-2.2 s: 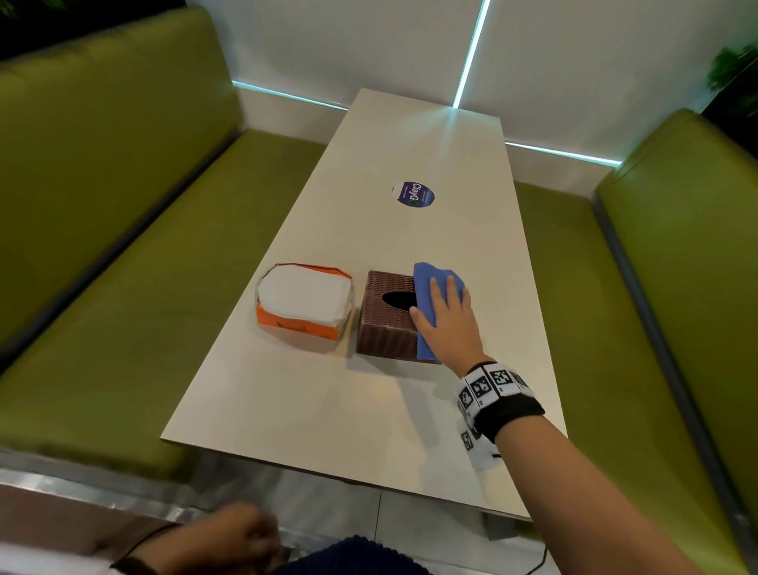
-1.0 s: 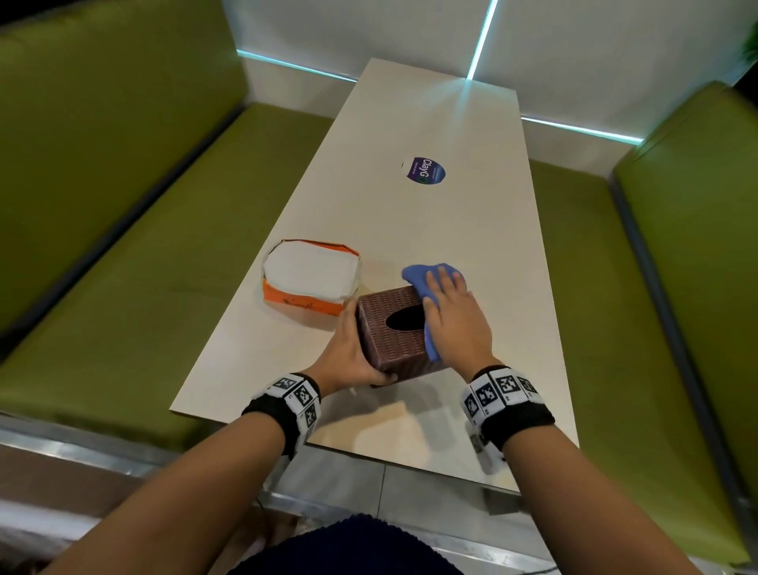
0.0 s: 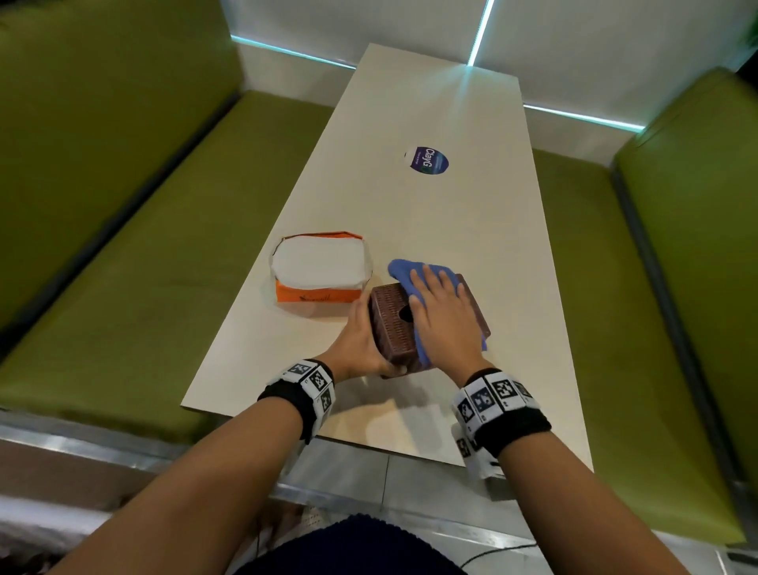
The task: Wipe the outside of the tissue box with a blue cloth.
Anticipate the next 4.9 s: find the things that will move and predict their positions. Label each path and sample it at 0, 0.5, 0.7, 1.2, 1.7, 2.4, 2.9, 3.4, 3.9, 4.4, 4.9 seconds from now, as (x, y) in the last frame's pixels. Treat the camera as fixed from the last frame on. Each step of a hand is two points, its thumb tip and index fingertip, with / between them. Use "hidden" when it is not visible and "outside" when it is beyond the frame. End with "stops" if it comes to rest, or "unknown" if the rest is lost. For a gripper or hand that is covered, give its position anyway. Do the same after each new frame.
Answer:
brown woven tissue box: (420, 324) (417, 326) (421, 326) (419, 326) (419, 329) (442, 325) (444, 325) (424, 326) (434, 322) (428, 317) (417, 319)
blue cloth: (429, 299) (438, 301) (463, 300) (464, 304) (464, 304) (403, 305) (418, 310) (476, 310) (481, 297) (485, 282) (473, 304)
left hand: (406, 369)/(368, 287) (403, 368)/(372, 283) (399, 370)/(371, 284) (403, 366)/(375, 285) (403, 369)/(383, 288) (393, 334)/(373, 305) (413, 336)/(374, 291) (407, 373)/(389, 286) (420, 316)/(411, 290) (409, 358)/(396, 290) (403, 358)/(389, 281)
right hand: (416, 298)/(416, 269) (426, 296)/(430, 269) (453, 306)/(467, 287) (437, 304)/(451, 282) (437, 315)/(448, 291) (379, 325)/(381, 311) (392, 329)/(399, 310) (485, 289)/(467, 308) unknown

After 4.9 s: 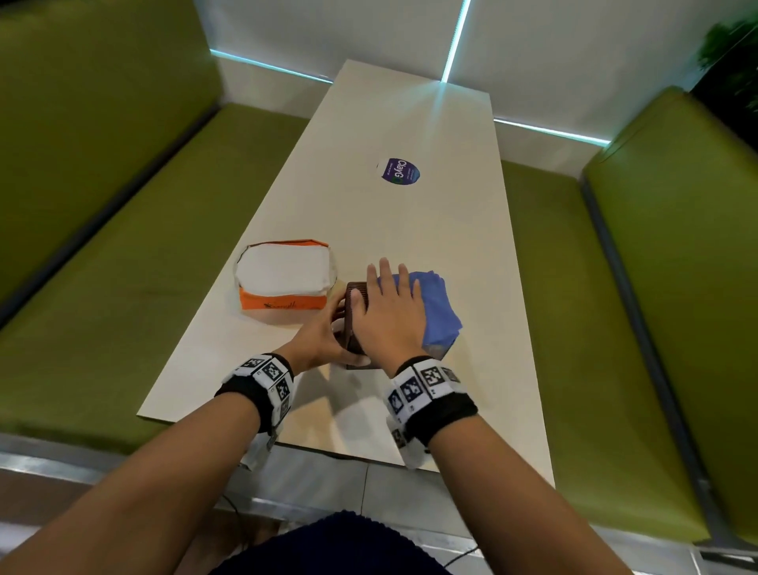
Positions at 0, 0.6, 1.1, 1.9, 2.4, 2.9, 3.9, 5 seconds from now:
brown woven tissue box: (385, 325) (413, 321) (408, 324) (398, 327) (413, 326) (415, 323) (380, 305) (407, 319)
blue cloth: (431, 308) (343, 292) (384, 290) (408, 293) (372, 292) (368, 297) (469, 365) (450, 255)
left hand: (365, 363)/(353, 288) (367, 354)/(352, 314) (370, 365)/(359, 293) (372, 367)/(361, 296) (371, 370)/(363, 301) (371, 366)/(357, 299) (361, 351)/(344, 300) (411, 338)/(385, 273)
right hand: (355, 290)/(373, 263) (339, 297)/(340, 273) (371, 298)/(378, 279) (381, 299)/(392, 281) (360, 306)/(363, 288) (366, 302)/(368, 278) (492, 333)/(487, 320) (450, 238)/(463, 207)

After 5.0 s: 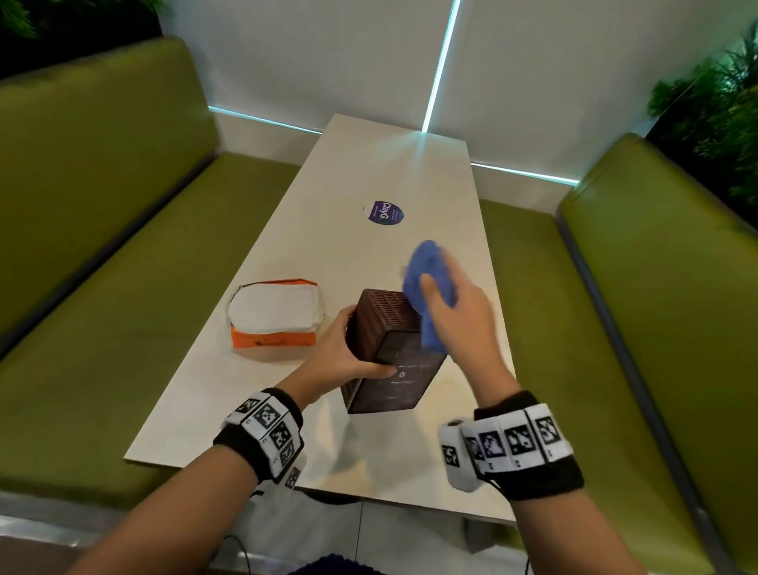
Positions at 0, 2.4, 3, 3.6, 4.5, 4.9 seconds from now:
brown woven tissue box: (392, 352) (357, 307) (381, 337) (387, 336) (374, 336) (378, 337)
blue cloth: (428, 290) (427, 382) (455, 392) (385, 282) (389, 283) (384, 271)
left hand: (395, 370)/(370, 309) (336, 308)/(322, 289) (344, 352)/(345, 286) (384, 357)/(356, 294) (375, 360)/(343, 296) (373, 361)/(345, 291)
right hand: (427, 275)/(438, 248) (436, 327)/(406, 341) (422, 360)/(418, 326) (402, 270)/(394, 264) (395, 275)/(384, 273) (394, 277)/(383, 286)

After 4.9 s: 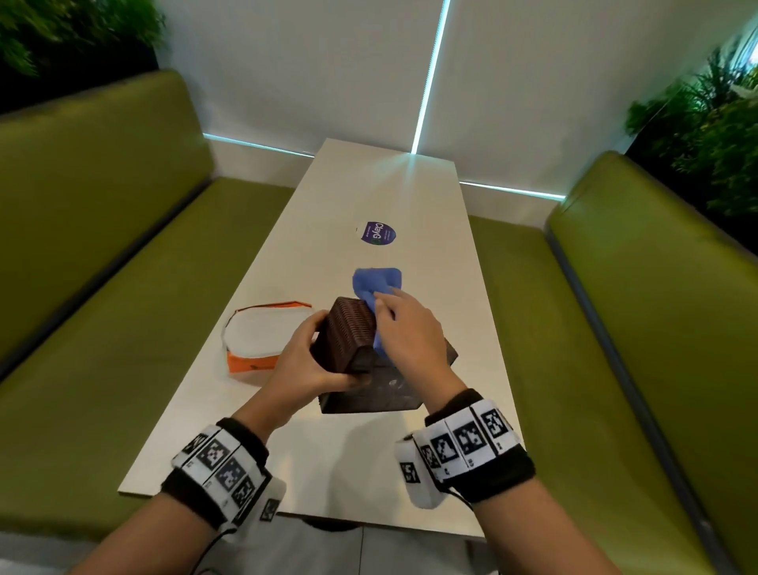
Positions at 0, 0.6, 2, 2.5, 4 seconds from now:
brown woven tissue box: (373, 359) (348, 329) (392, 356) (381, 357) (372, 357)
blue cloth: (377, 294) (424, 390) (401, 279) (374, 280) (381, 287)
left hand: (369, 383)/(340, 314) (313, 342)/(313, 328) (405, 374)/(374, 309) (391, 376)/(366, 316) (390, 374)/(359, 298)
right hand: (387, 299)/(377, 308) (423, 348)/(410, 342) (408, 272)/(408, 224) (378, 293)/(372, 262) (385, 279)/(392, 251)

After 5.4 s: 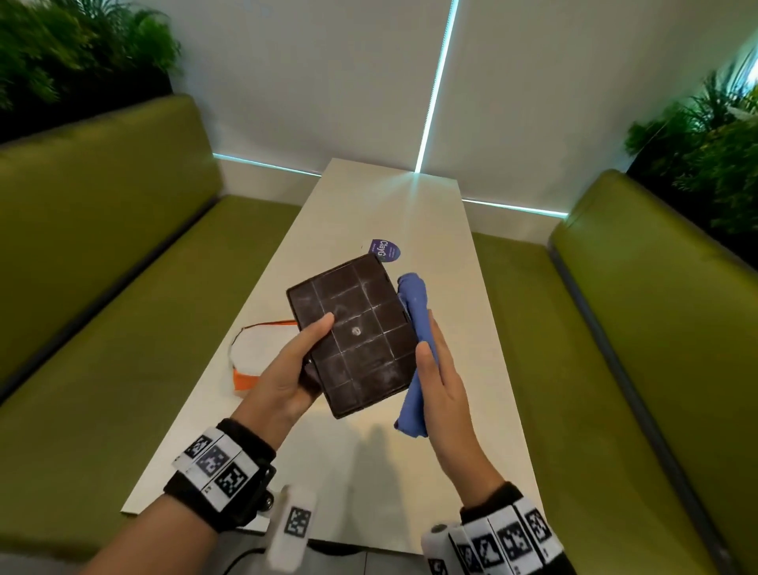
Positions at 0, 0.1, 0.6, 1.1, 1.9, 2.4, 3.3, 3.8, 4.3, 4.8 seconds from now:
brown woven tissue box: (354, 333) (361, 332) (373, 294) (401, 332) (381, 402) (372, 407) (391, 401) (391, 401) (389, 398) (376, 401)
blue cloth: (416, 350) (425, 346) (425, 353) (448, 394) (435, 437) (409, 392) (357, 396) (367, 391) (369, 385) (402, 380)
left hand: (335, 317)/(345, 311) (341, 315)/(351, 311) (351, 292)/(369, 294) (377, 377)/(326, 332) (359, 453)/(335, 363) (351, 463)/(327, 364) (356, 440)/(353, 387) (360, 444)/(341, 365) (363, 445)/(335, 371) (360, 444)/(333, 362)
right hand: (419, 346)/(424, 309) (431, 340)/(438, 311) (407, 356)/(443, 324) (441, 355)/(440, 331) (435, 399)/(424, 401) (396, 403)/(401, 371) (326, 425)/(325, 397) (350, 406)/(347, 377) (360, 393)/(358, 373) (388, 379)/(384, 360)

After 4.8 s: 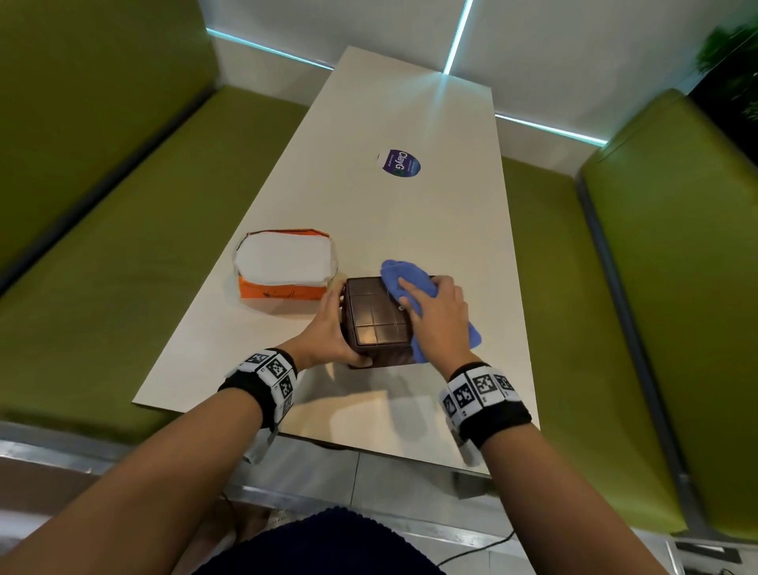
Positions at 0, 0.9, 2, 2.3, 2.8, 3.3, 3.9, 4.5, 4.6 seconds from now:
brown woven tissue box: (388, 320) (387, 323) (389, 324) (409, 322) (413, 319) (412, 319) (396, 314) (394, 305) (393, 304)
blue cloth: (418, 301) (418, 305) (403, 294) (385, 293) (371, 296) (378, 307) (472, 308) (474, 332) (474, 332)
left hand: (371, 360)/(344, 278) (371, 365)/(349, 284) (371, 366)/(347, 283) (375, 364)/(351, 278) (374, 354)/(351, 281) (375, 352)/(346, 278) (362, 356)/(340, 277) (362, 346)/(361, 272) (363, 345)/(360, 269)
right hand: (403, 299)/(400, 279) (401, 274)/(407, 268) (374, 328)/(386, 292) (357, 327)/(371, 292) (348, 328)/(353, 314) (353, 334)/(357, 326) (463, 316)/(469, 302) (415, 345)/(417, 255) (415, 345)/(412, 256)

